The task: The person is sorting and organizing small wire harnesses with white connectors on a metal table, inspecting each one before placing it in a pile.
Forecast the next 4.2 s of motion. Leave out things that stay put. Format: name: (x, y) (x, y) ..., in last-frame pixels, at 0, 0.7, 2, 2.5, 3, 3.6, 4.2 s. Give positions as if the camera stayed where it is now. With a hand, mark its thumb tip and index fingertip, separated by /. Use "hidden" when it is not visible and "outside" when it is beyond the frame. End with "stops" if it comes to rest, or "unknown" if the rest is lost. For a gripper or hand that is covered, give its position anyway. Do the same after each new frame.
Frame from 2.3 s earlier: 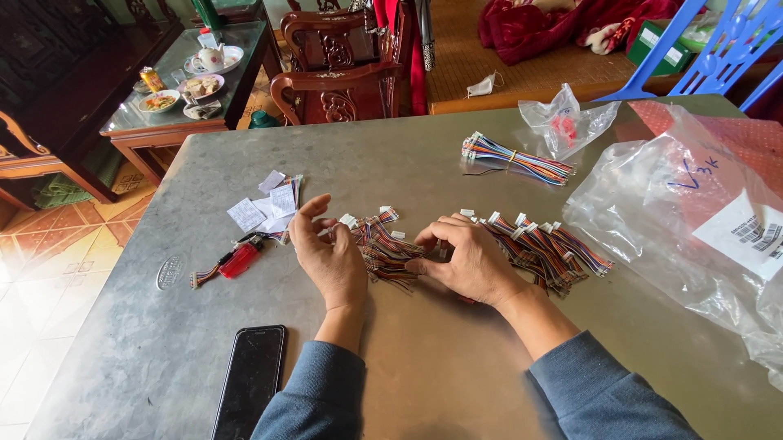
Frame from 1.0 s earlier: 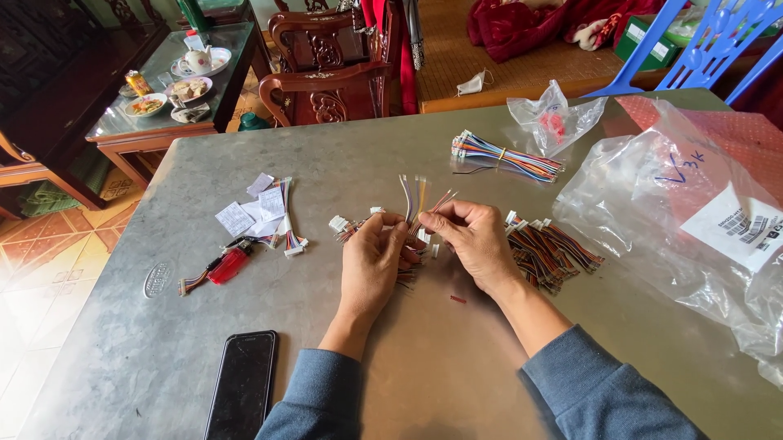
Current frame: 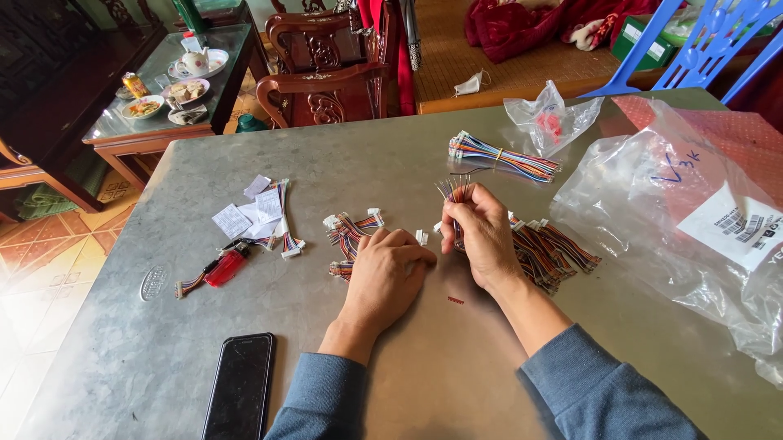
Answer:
multicolored wire harness: (456, 202) (451, 206) (425, 220) (428, 217) (430, 216) (424, 222) (428, 217)
left hand: (426, 268)/(432, 265) (404, 225)/(405, 219) (397, 225)/(403, 212) (405, 225)/(408, 217) (406, 232)/(409, 206) (403, 234)/(407, 210) (408, 224)/(412, 222)
right hand: (446, 203)/(447, 204) (426, 217)/(430, 214) (411, 221)/(415, 225) (413, 229)/(419, 227) (420, 234)/(429, 230) (414, 237)/(419, 232) (412, 230)/(420, 225)

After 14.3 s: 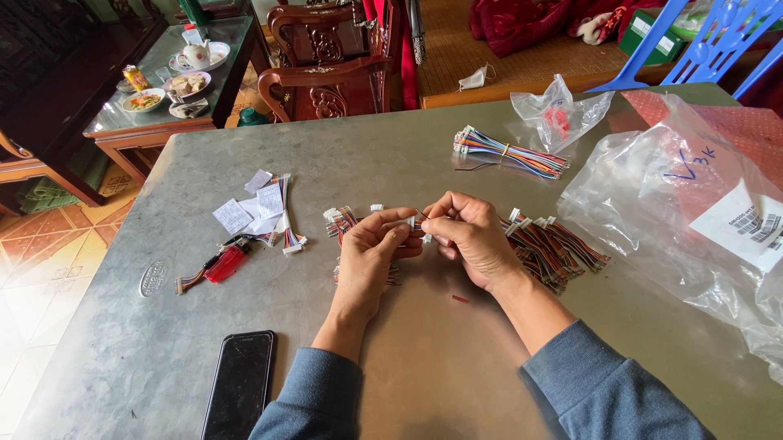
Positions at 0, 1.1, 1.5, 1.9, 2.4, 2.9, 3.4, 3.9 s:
multicolored wire harness: (423, 220) (425, 222) (437, 226) (480, 234) (480, 234) (480, 234) hidden hidden
small white connector housing: (411, 222) (412, 223) (420, 225) (453, 212) (453, 212) (453, 212) hidden hidden
small pile of wire harnesses: (343, 226) (343, 226) (343, 226) (373, 247) (374, 250) (368, 259) (380, 285) (393, 286)
left hand: (405, 229)/(413, 211) (408, 230)/(415, 213) (407, 229)/(413, 212) (357, 210)/(353, 206) (352, 205)/(345, 204) (320, 228)/(337, 223) (373, 247)/(359, 238) (360, 254)/(341, 245)
right hand: (425, 227)/(431, 223) (425, 231)/(430, 230) (423, 227)/(430, 224) (477, 214)/(480, 215) (415, 260)/(405, 228) (412, 247)/(392, 232) (408, 243)/(396, 238) (329, 220)/(318, 216)

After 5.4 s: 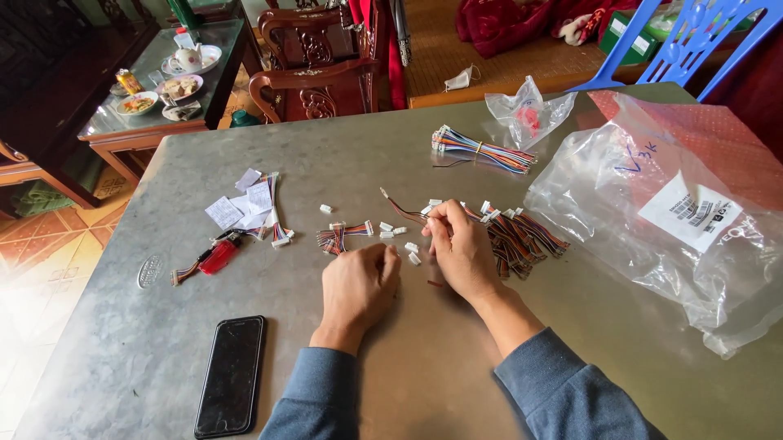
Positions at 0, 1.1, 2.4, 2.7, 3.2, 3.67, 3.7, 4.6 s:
multicolored wire harness: (410, 213) (419, 222) (416, 220) (421, 226) (408, 217) (404, 213) (405, 214) (439, 211)
left hand: (396, 251)/(384, 278) (406, 243)/(412, 245) (408, 246)/(417, 255) (417, 250)/(425, 260) (407, 237)/(416, 243) (404, 233)/(413, 238) (405, 233)/(414, 239) (405, 249)/(410, 240)
right hand: (435, 221)/(432, 225) (400, 229)/(410, 242) (405, 226)/(410, 227) (414, 218)/(420, 221) (422, 204)/(421, 218) (409, 219)/(413, 222) (406, 221)/(410, 223) (424, 206)/(425, 210)

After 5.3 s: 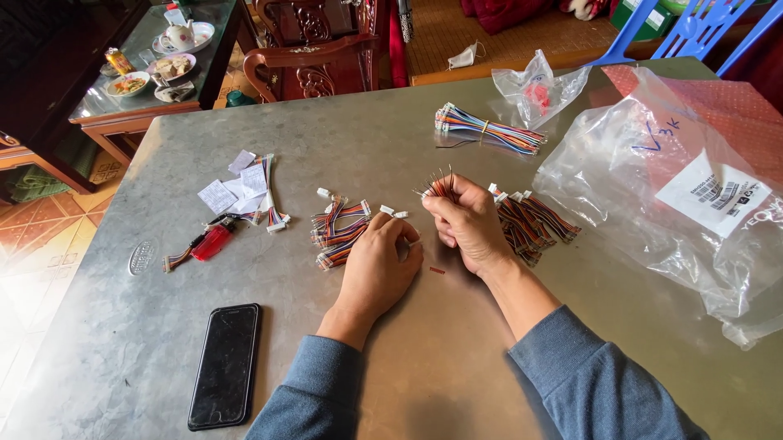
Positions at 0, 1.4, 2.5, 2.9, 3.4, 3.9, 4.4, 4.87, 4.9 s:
multicolored wire harness: (442, 191) (423, 202) (427, 197) (427, 198) (424, 199) (425, 197) (423, 200) stops
small white connector housing: (412, 244) (395, 205) (399, 206) stops
left hand: (416, 250)/(411, 242) (393, 206)/(398, 192) (401, 207)/(405, 193) (398, 215)/(405, 187) (399, 214)/(405, 193) (401, 213)/(405, 193) (401, 216)/(406, 189) (399, 219)/(404, 194) (398, 219)/(403, 195)
right hand: (423, 201)/(428, 201) (409, 215)/(414, 211) (411, 208)/(417, 207) (411, 211)/(418, 209) (409, 211)/(412, 208) (407, 209)/(417, 208) (411, 214)/(419, 212) (405, 217)/(412, 212) (405, 217)/(411, 212)

